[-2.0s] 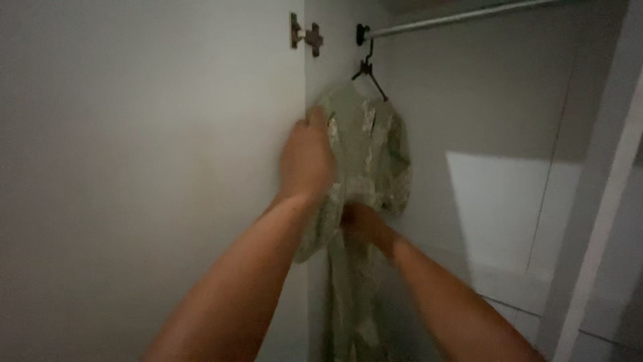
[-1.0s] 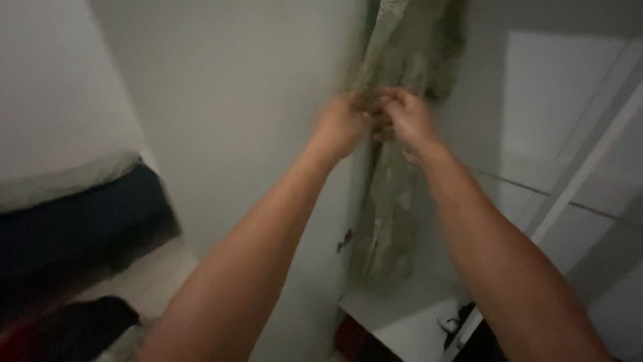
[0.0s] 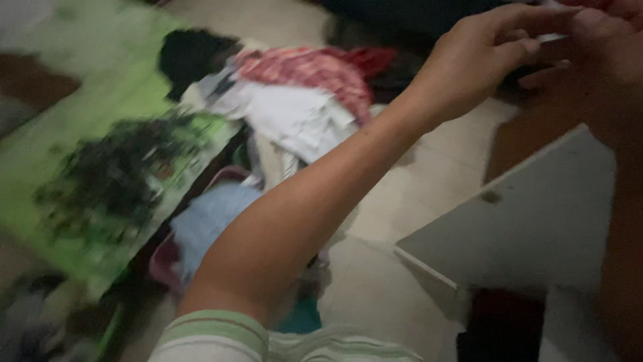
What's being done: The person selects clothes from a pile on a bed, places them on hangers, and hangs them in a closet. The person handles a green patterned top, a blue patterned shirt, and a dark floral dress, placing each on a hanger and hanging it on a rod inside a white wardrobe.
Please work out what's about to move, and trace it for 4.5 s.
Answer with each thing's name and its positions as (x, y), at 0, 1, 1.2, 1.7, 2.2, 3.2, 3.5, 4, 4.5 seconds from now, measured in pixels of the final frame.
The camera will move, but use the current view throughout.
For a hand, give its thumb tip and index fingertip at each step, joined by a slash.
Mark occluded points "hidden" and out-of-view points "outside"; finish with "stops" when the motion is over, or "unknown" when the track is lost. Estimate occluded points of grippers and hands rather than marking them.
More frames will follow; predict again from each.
black plastic hanger: hidden hidden hidden hidden hidden (33, 142) (3, 123) (9, 104) outside
left hand: (524, 49)/(542, 15) (118, 134)/(119, 116) (91, 132)/(90, 117) (18, 135)/(17, 127) (21, 140)/(18, 134) (50, 150)/(45, 147) (60, 151)/(39, 147) (59, 150)/(53, 148) (27, 133)/(24, 131)
right hand: (567, 19)/(543, 5) (128, 113)/(126, 108) (92, 108)/(91, 104) (19, 96)/(20, 99) (32, 113)/(36, 115) (49, 135)/(50, 138) (30, 119)/(30, 122) (30, 98)/(29, 98) (12, 69)/(10, 57)

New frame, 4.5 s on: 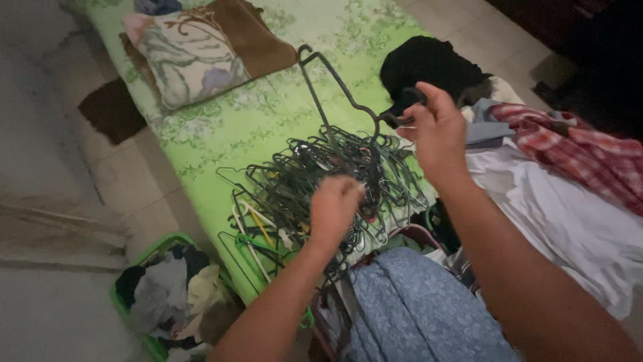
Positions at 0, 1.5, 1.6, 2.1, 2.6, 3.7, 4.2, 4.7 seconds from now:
black plastic hanger: (357, 126) outside outside outside outside outside hidden hidden
blue floral dress: (412, 312) (412, 312) (412, 312) (412, 312) (398, 320) outside outside (579, 360)
left hand: (359, 190)/(350, 180) outside outside outside outside/(427, 356) outside outside unknown
right hand: (417, 106)/(417, 84) outside outside outside outside outside unknown

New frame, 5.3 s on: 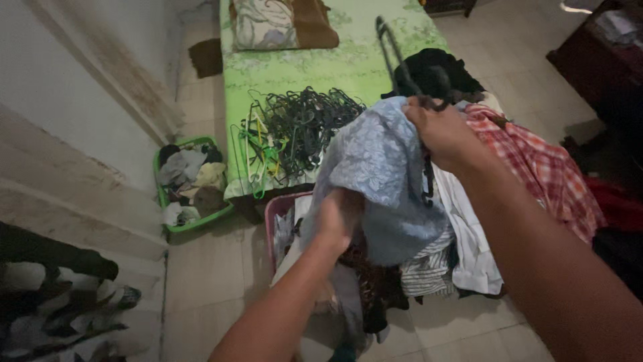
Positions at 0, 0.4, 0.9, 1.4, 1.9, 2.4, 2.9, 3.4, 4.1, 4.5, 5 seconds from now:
black plastic hanger: (417, 101) (421, 123) (386, 115) (378, 63) (414, 56) (408, 26) (395, 14) (396, 39) (360, 110) (358, 114) (323, 124)
blue floral dress: (377, 181) (367, 180) (332, 129) (339, 141) (344, 117) (373, 136) (361, 145) (353, 152) (317, 180) (304, 179) (304, 171)
left hand: (345, 178)/(360, 162) (321, 135)/(326, 123) (394, 160)/(390, 161) (282, 139)/(312, 143) (338, 106)/(342, 101) (345, 141)/(329, 101) (342, 135)/(351, 98) (291, 146)/(289, 143) (284, 105)/(277, 110) (257, 97)/(251, 100) (280, 78)/(281, 73)
right hand: (408, 105)/(406, 116) (422, 120)/(419, 133) (364, 114)/(358, 115) (379, 93)/(376, 100) (417, 43)/(404, 57) (422, 33)/(403, 48) (423, 28)/(411, 45) (402, 60)/(394, 61) (364, 97)/(354, 106) (352, 85)/(367, 126) (319, 109)/(314, 111)

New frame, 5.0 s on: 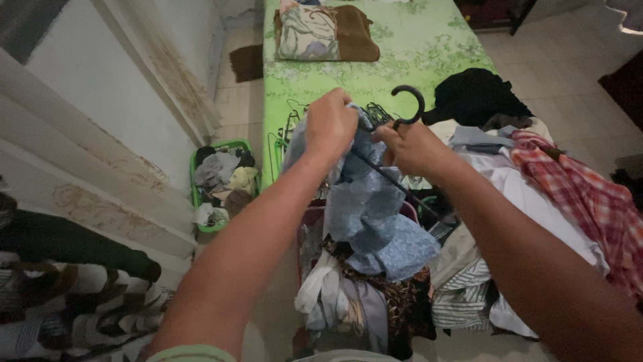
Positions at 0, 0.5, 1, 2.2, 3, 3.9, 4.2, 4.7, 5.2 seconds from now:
black plastic hanger: (387, 156) (397, 143) (378, 111) (333, 122) (359, 114) (354, 151) (339, 167) (392, 122) (418, 76)
blue floral dress: (364, 201) (366, 198) (349, 195) (350, 191) (362, 188) (358, 202) (350, 222) (379, 196) (386, 175)
left hand: (348, 108)/(348, 104) (367, 132)/(370, 114) (342, 116)/(340, 101) (302, 141)/(295, 129) (328, 137)/(327, 121) (338, 128)/(339, 126) (325, 129)/(327, 129) (354, 120)/(344, 108) (342, 100)/(337, 92)
right hand: (386, 141)/(378, 142) (396, 123)/(393, 137) (437, 103)/(425, 113) (409, 119)/(406, 123) (417, 118)/(420, 104) (375, 120)/(361, 124) (348, 184)/(355, 162) (397, 75)/(392, 73) (426, 27)/(416, 36)

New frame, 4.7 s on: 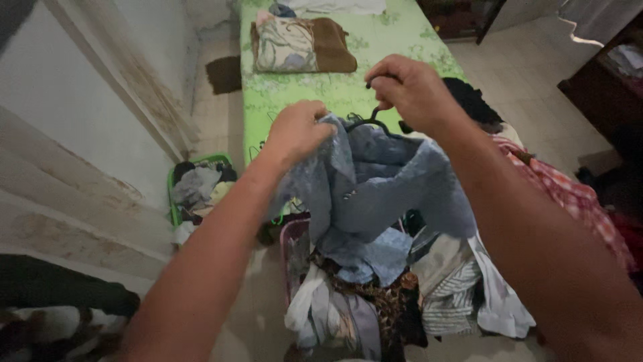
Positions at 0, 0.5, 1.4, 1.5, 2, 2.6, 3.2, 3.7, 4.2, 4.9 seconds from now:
black plastic hanger: (372, 129) (394, 83) (395, 30) (399, 7) (494, 0) outside hidden hidden hidden hidden
blue floral dress: (364, 201) (369, 180) (373, 163) (377, 151) (433, 166) (614, 254) outside outside hidden hidden
left hand: (335, 128)/(325, 116) (322, 108)/(316, 101) (344, 51)/(334, 36) (345, 33)/(329, 20) (409, 43)/(408, 17) outside outside unknown
right hand: (374, 83)/(370, 82) (399, 37)/(389, 45) (457, 50)/(459, 35) (483, 25)/(484, 12) (623, 0)/outside outside unknown

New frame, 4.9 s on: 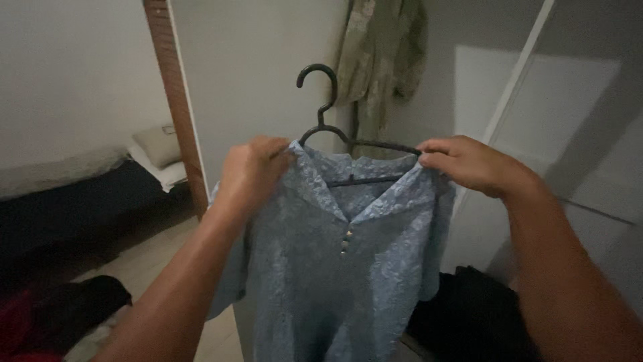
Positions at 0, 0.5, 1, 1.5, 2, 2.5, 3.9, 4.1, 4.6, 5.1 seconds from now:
black plastic hanger: (330, 146) (372, 153) (386, 135) (392, 121) (398, 106) (395, 76) outside outside outside outside
blue floral dress: (337, 266) (350, 254) (364, 232) (356, 218) (376, 209) (374, 175) (428, 87) (433, 79) (437, 68) (437, 74)
left hand: (289, 159)/(291, 145) (337, 157)/(340, 147) (353, 146)/(354, 140) (339, 119)/(342, 108) (350, 111)/(353, 100) (355, 88)/(356, 80) outside outside outside outside
right hand: (421, 158)/(413, 162) (453, 169)/(449, 173) (444, 135)/(444, 135) (401, 116)/(404, 125) (429, 116)/(429, 111) (417, 80)/(416, 73) outside outside outside outside

